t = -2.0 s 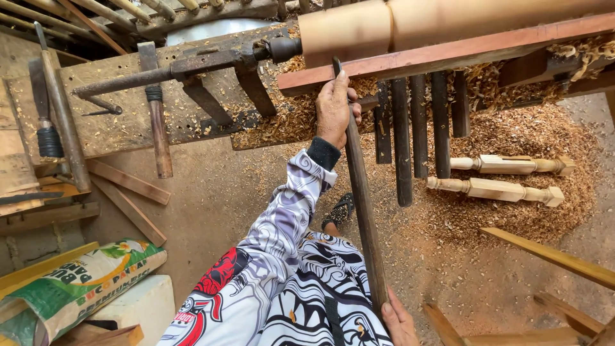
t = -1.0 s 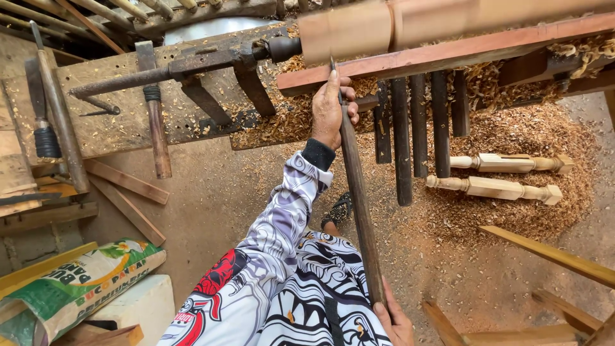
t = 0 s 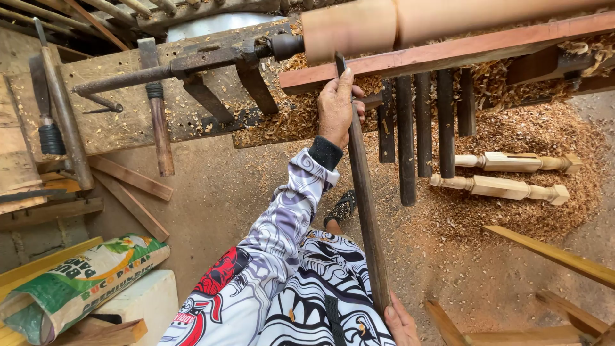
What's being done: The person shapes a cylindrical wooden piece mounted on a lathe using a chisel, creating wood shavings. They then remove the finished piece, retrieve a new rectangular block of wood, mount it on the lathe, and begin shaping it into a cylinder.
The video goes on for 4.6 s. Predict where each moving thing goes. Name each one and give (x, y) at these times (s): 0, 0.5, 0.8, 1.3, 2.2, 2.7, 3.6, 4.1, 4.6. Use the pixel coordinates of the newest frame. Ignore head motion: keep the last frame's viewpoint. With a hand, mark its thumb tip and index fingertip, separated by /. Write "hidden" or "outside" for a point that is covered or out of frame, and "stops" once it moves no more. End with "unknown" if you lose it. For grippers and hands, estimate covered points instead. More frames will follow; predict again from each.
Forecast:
left hand: (347, 71)/(355, 87) (335, 74)/(351, 79) (335, 69)/(352, 78) (335, 79)/(352, 81) (335, 75)/(353, 81) (335, 74)/(353, 81) (352, 76)/(359, 88) (351, 72)/(359, 86) (350, 70)/(359, 80)

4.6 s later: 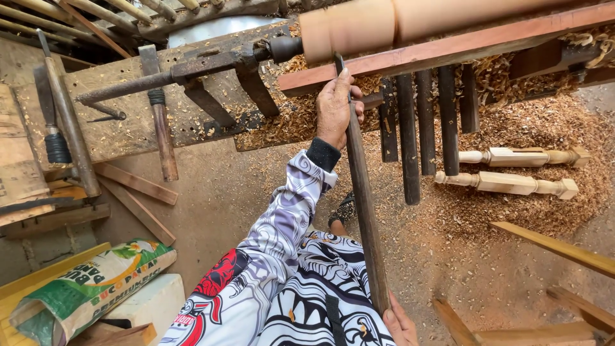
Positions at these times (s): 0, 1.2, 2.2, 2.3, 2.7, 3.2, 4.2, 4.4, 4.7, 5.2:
long wooden-handled turning chisel: (362, 192) (360, 193) (363, 194) (363, 192) (362, 194) (365, 197) (371, 203) (365, 201) (363, 199) (363, 195)
left hand: (344, 72)/(354, 82) (329, 78)/(349, 82) (343, 74)/(355, 84) (347, 72)/(358, 90) (349, 74)/(358, 88) (336, 78)/(352, 86) (345, 91)/(363, 98) (336, 87)/(352, 88) (333, 85)/(349, 82) (332, 82)/(349, 84)

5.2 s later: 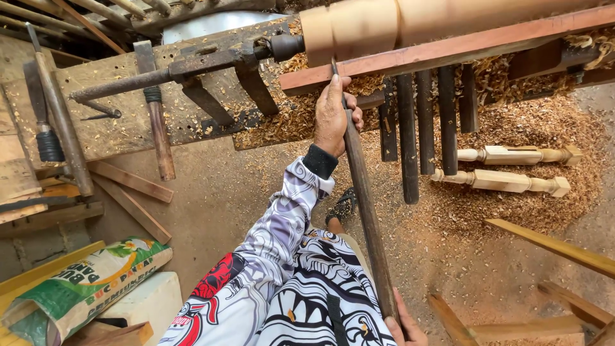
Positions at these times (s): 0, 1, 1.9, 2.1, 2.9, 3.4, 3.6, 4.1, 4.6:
left hand: (333, 79)/(350, 81) (333, 75)/(352, 83) (333, 74)/(353, 84) (333, 72)/(353, 85) (353, 71)/(362, 88) (349, 71)/(360, 84) (346, 72)/(358, 83) (337, 74)/(354, 84) (342, 77)/(358, 86)
right hand: (389, 317)/(397, 293) (386, 316)/(395, 292) (383, 315)/(393, 291) (382, 314)/(392, 291) (387, 323)/(387, 302) (387, 319)/(386, 298) (388, 316)/(390, 293) (393, 316)/(401, 290) (391, 314)/(397, 289)

